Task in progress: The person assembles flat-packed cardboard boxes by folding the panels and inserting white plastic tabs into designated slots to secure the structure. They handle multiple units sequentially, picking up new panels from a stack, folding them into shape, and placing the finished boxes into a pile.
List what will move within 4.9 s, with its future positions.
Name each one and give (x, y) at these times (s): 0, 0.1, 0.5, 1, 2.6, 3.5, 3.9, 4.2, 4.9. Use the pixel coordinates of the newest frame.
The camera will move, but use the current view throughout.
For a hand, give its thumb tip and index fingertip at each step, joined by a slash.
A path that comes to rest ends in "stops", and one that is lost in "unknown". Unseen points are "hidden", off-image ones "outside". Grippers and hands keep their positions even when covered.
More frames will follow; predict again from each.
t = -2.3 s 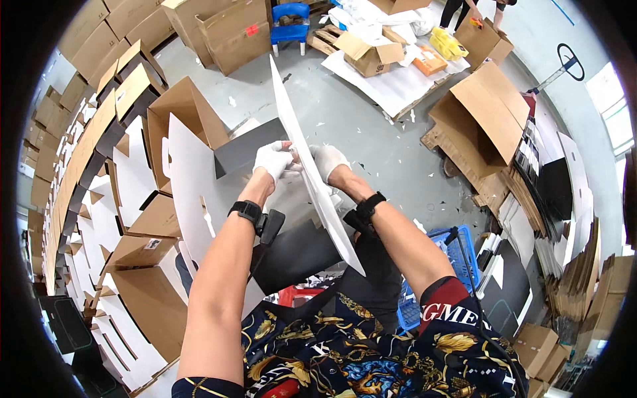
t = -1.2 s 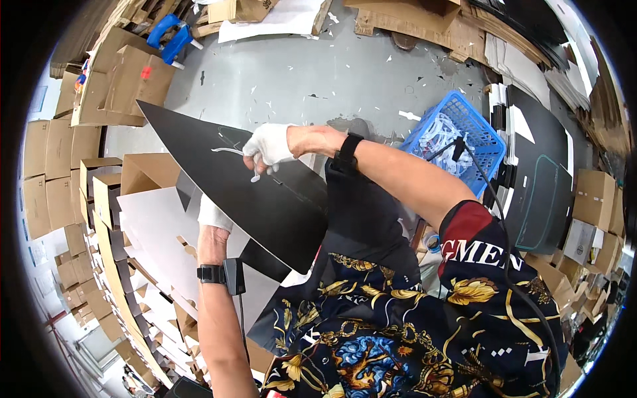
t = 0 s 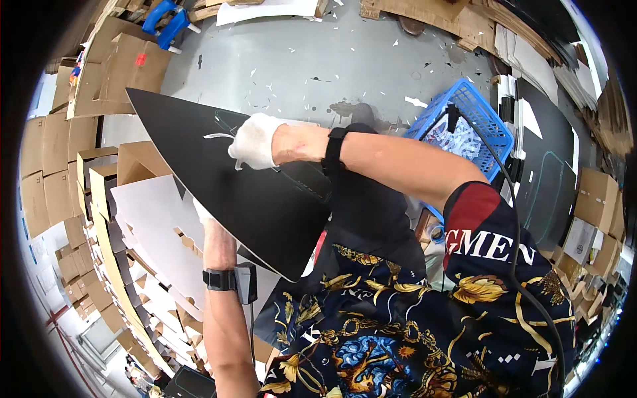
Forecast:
black cardboard box with white interior: (229, 209) (229, 204) (225, 205) (207, 224) (261, 156) (271, 177) (246, 188) (235, 191) (225, 206)
white plastic handle: (225, 138) (231, 134) (233, 136) (207, 153) hidden (232, 132) (205, 139) (198, 146) hidden
left hand: (213, 176)/(222, 169) (216, 174)/(225, 166) (232, 169)/(238, 167) (142, 204)/(132, 201) (205, 210)/(207, 208) (232, 234)/(223, 221) (215, 246)/(209, 232) (138, 203)/(123, 187) (164, 187)/(164, 182)
right hand: (253, 156)/(249, 155) (257, 156)/(254, 154) (258, 165)/(258, 162) (202, 172)/(227, 128) (340, 66)/(347, 53) (293, 98)/(303, 83) (204, 103)/(193, 88) (212, 102)/(203, 87) (192, 137)/(200, 123)

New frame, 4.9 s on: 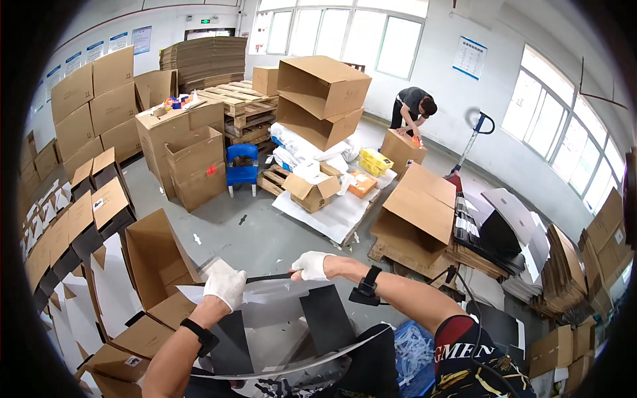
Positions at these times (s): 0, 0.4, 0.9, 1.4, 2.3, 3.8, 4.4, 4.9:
black cardboard box with white interior: (279, 328) (282, 328) (280, 334) (284, 336) (290, 354) (282, 334) (282, 338) (280, 339)
white plastic handle: hidden hidden (275, 294) (281, 313) (285, 332) (279, 338) stops
left hand: (237, 287)/(237, 284) (243, 300)/(236, 291) (223, 319)/(221, 311) (213, 362)/(210, 351) (221, 375)/(212, 368) (231, 321)/(225, 296) (228, 317)/(225, 308) (227, 316)/(225, 311)
right hand: (293, 277)/(294, 273) (296, 286)/(303, 282) (343, 297)/(349, 293) (362, 328)/(359, 323) (363, 345)/(364, 333) (345, 310)/(346, 308) (315, 305)/(313, 294) (309, 303)/(308, 298)

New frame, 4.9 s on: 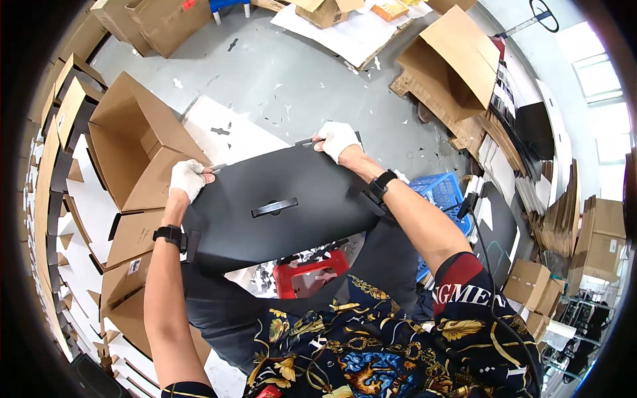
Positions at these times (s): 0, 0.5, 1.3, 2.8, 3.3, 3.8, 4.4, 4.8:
black cardboard box with white interior: (279, 202) (281, 205) (275, 208) (275, 209) (269, 205) (264, 201) (265, 200) (271, 196)
left hand: (210, 179)/(206, 174) (209, 181)/(207, 177) (219, 178)/(216, 172) (223, 181)/(220, 169) (211, 195)/(203, 184) (204, 194)/(200, 188) (204, 196)/(200, 192) (200, 200)/(198, 194)
right hand: (318, 149)/(317, 140) (320, 147)/(321, 141) (312, 152)/(309, 144) (247, 179)/(243, 165) (255, 186)/(246, 167) (255, 188)/(246, 169) (253, 192)/(244, 178) (251, 192)/(243, 180)

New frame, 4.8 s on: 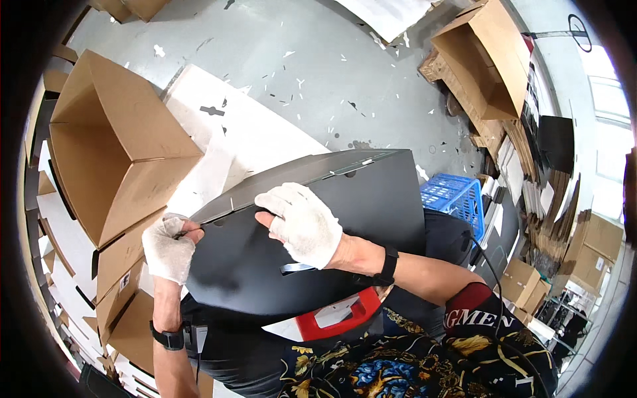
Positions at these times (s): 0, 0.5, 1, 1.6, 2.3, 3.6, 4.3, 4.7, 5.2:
black cardboard box with white interior: (304, 237) (294, 239) (293, 236) (296, 233) (311, 235) (296, 247) (302, 247) (309, 246) (314, 247)
white plastic handle: (301, 267) (309, 265) (308, 264) (303, 265) (311, 262) (304, 256) (309, 257) stops
left hand: (198, 239)/(196, 232) (199, 241)/(198, 229) (200, 241)/(200, 228) (194, 230)/(196, 225) (215, 230)/(211, 215) (219, 209)/(217, 200) (226, 225)/(228, 211) (331, 181)/(326, 167) (334, 174)/(328, 167)
right hand: (275, 234)/(264, 219) (260, 222)/(251, 210) (265, 222)/(254, 210) (263, 217)/(251, 206) (359, 173)/(352, 156) (237, 201)/(233, 193) (298, 168)/(287, 159) (360, 163)/(354, 157) (358, 166)/(353, 158)

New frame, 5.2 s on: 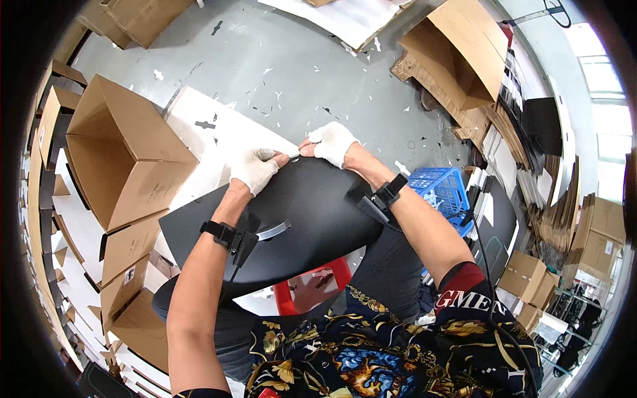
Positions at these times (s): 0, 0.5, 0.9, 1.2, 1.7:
left hand: (285, 162)/(283, 158) (285, 156)/(284, 152) (285, 156)/(285, 151) (284, 167)/(284, 158) (199, 185)/(182, 166)
right hand: (304, 153)/(302, 148) (299, 150)/(296, 142) (302, 152)/(295, 146) (307, 159)/(298, 151) (352, 148)/(360, 128)

